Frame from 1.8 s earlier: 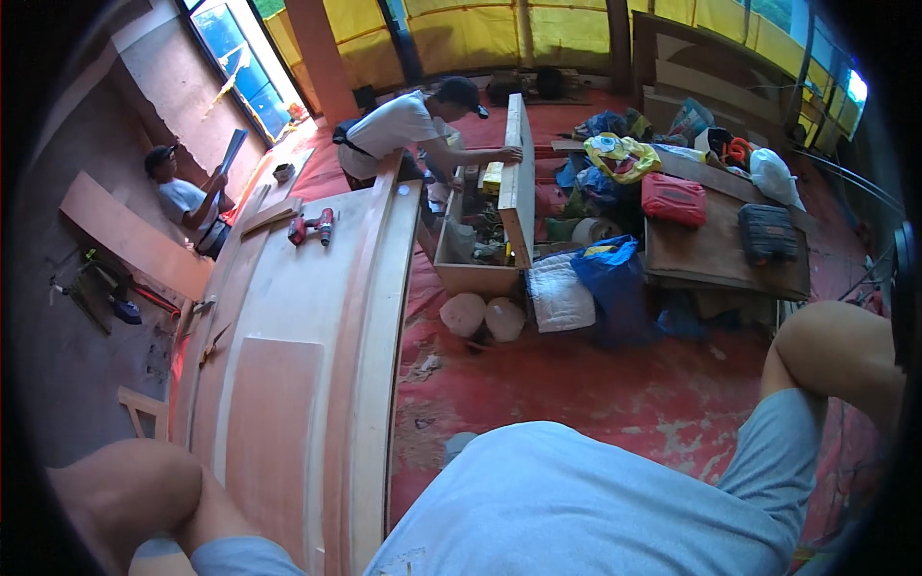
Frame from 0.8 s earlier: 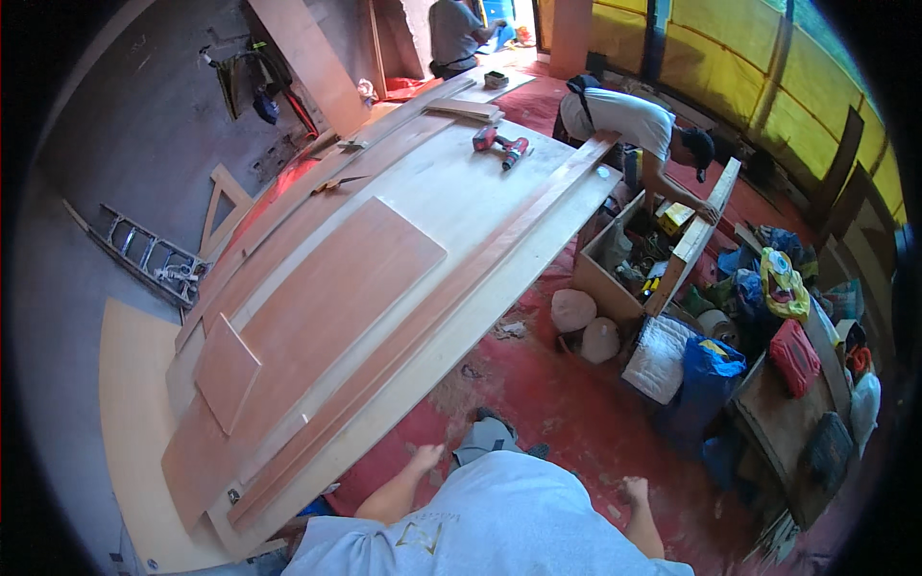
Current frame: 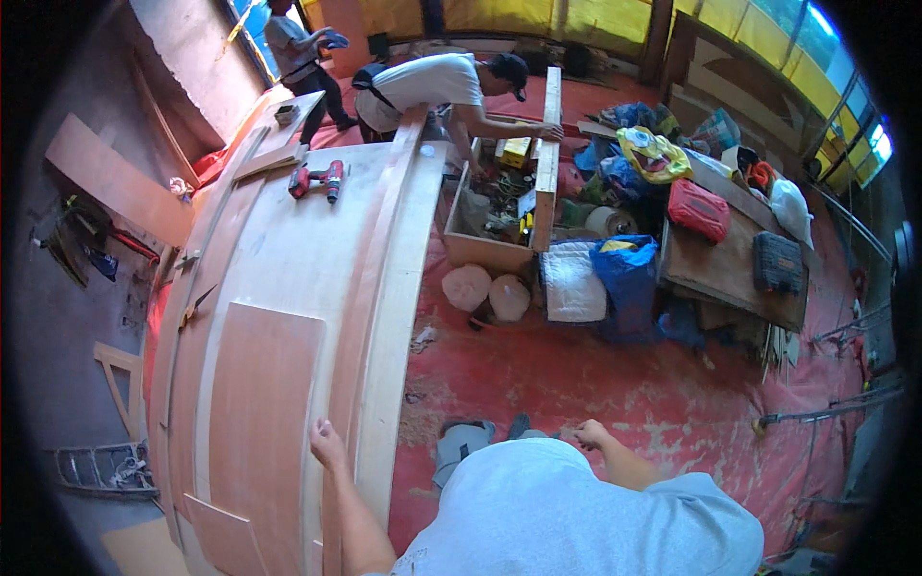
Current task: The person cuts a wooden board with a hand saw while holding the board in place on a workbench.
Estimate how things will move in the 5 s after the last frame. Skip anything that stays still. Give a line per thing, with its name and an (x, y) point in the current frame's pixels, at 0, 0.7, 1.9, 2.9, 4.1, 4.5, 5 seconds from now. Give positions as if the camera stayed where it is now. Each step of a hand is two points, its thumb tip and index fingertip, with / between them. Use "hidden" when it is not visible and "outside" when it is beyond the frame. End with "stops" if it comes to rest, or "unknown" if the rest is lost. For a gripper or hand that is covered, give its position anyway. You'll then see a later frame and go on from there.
hand saw with wooden handle: (193, 307) (193, 307) (209, 308) (407, 442) (530, 418) (513, 535) (508, 551)
left hand: (329, 418)/(321, 412) (309, 401)/(290, 408) (317, 407)/(297, 413) (373, 453)/(385, 453) (550, 463)/(532, 449) (463, 531)/(469, 524) (465, 538)/(464, 531)
right hand: (573, 430)/(574, 432) (435, 319)/(437, 324) (233, 305)/(242, 309) (457, 409)/(461, 401) (520, 435)/(515, 431) (538, 515)/(510, 526) (546, 532)/(512, 538)

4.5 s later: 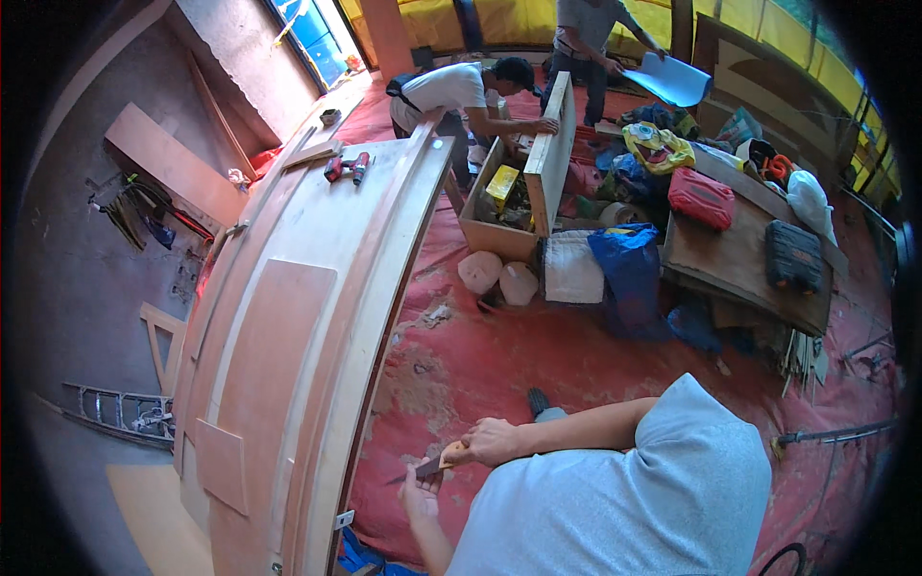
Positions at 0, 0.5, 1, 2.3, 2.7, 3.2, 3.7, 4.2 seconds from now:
hand saw with wooden handle: (439, 462) (435, 484) (429, 480) (420, 498) (415, 548) outside outside outside
left hand: (407, 463)/(417, 461) (413, 477)/(415, 472) (404, 472)/(408, 471) (407, 475)/(410, 472) (405, 521)/(410, 520) (409, 562)/(414, 558) outside outside
right hand: (472, 453)/(441, 455) (479, 475)/(443, 471) (466, 473)/(437, 467) (471, 449)/(449, 448) (455, 486)/(435, 487) (425, 537)/(411, 539) outside outside

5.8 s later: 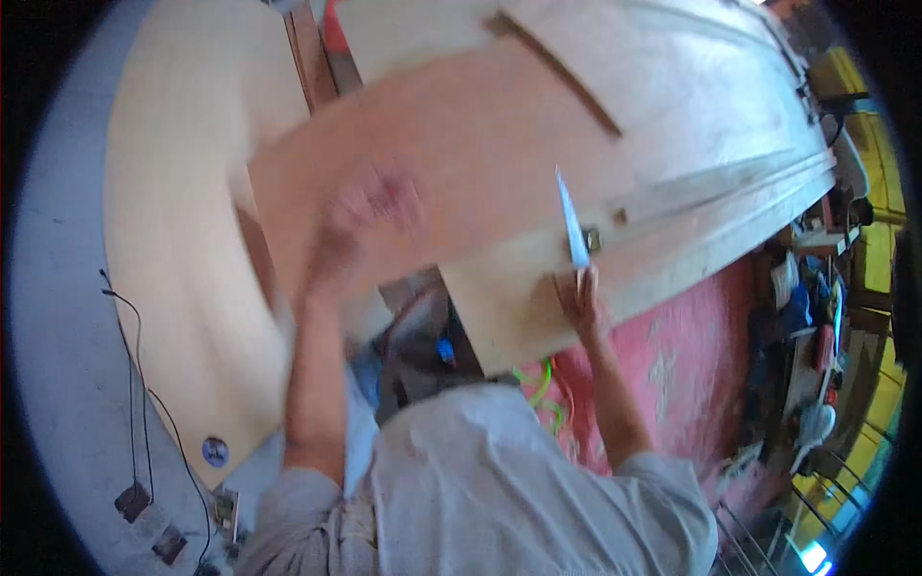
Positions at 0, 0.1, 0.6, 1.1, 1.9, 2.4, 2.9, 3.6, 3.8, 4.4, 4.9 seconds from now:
hand saw with wooden handle: (579, 256) (588, 255) (590, 263) (544, 250) (394, 162) (367, 137) (373, 136) (375, 138) (373, 121) (371, 110) (372, 129)
right hand: (572, 291)/(592, 270) (573, 291)/(596, 264) (574, 299)/(603, 274) (517, 283)/(547, 260) (398, 199)/(412, 180) (372, 169)/(376, 137) (375, 161)/(382, 137) (378, 164)/(383, 136) (375, 147)/(380, 122) (373, 134)/(378, 111) (373, 152)/(379, 126)

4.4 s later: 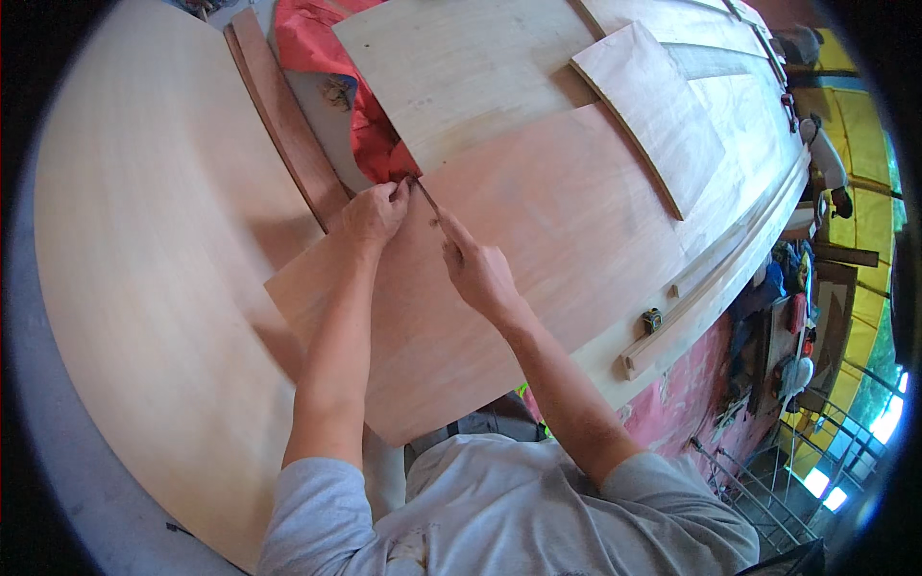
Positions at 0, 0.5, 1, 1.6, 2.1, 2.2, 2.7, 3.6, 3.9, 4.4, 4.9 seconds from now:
hand saw with wooden handle: (435, 207) (448, 241) (461, 257) (455, 247) (455, 247) (453, 243) (459, 252) (426, 210) (438, 208) (453, 237) (452, 249)
right hand: (448, 245)/(445, 208) (461, 276)/(458, 236) (473, 293)/(469, 250) (467, 281)/(464, 238) (467, 279)/(464, 239) (464, 272)/(460, 232) (472, 287)/(467, 245) (446, 238)/(438, 203) (450, 234)/(447, 202) (460, 264)/(456, 223) (465, 289)/(458, 244)

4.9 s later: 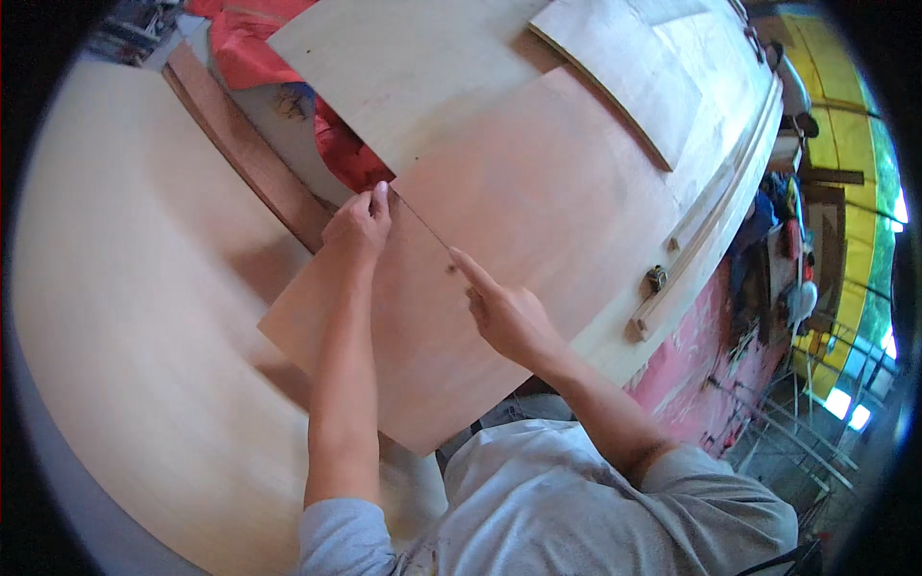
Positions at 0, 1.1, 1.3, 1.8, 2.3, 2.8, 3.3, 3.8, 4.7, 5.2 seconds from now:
hand saw with wooden handle: (447, 248) (447, 240) (401, 192) (399, 189) (417, 208) (447, 251) (451, 245) (415, 188) (426, 217) (460, 250)
right hand: (468, 288)/(453, 241) (465, 272)/(451, 230) (424, 225)/(414, 190) (428, 229)/(412, 187) (444, 247)/(427, 205) (464, 271)/(450, 234) (468, 267)/(450, 224) (442, 224)/(426, 183) (453, 245)/(437, 210) (477, 273)/(463, 238)

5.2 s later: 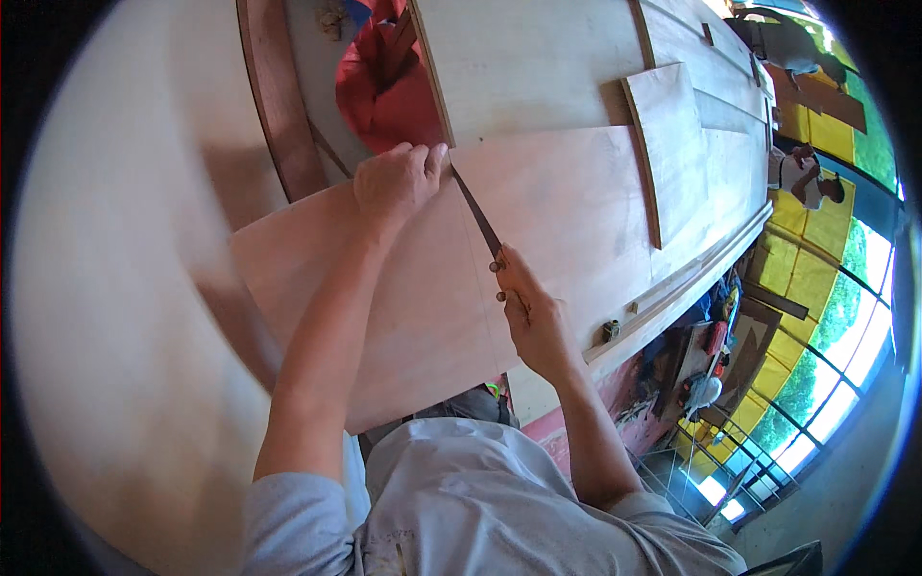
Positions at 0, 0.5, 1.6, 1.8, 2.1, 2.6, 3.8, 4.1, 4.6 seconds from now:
hand saw with wooden handle: (494, 245) (483, 191) (496, 235) (474, 207) (466, 164) (481, 226) (473, 192) (466, 175) (469, 208)
left hand: (443, 144)/(420, 160) (460, 139)/(434, 155) (452, 139)/(427, 153) (447, 136)/(422, 152) (445, 138)/(419, 149) (431, 135)/(403, 145) (446, 137)/(422, 149) (450, 141)/(427, 152) (441, 136)/(419, 146)
right hand: (502, 274)/(503, 235) (498, 230)/(498, 188) (504, 261)/(504, 214) (491, 247)/(489, 201) (476, 205)/(471, 165) (486, 288)/(491, 235) (485, 242)/(490, 199) (481, 228)/(482, 185) (477, 268)/(483, 217)

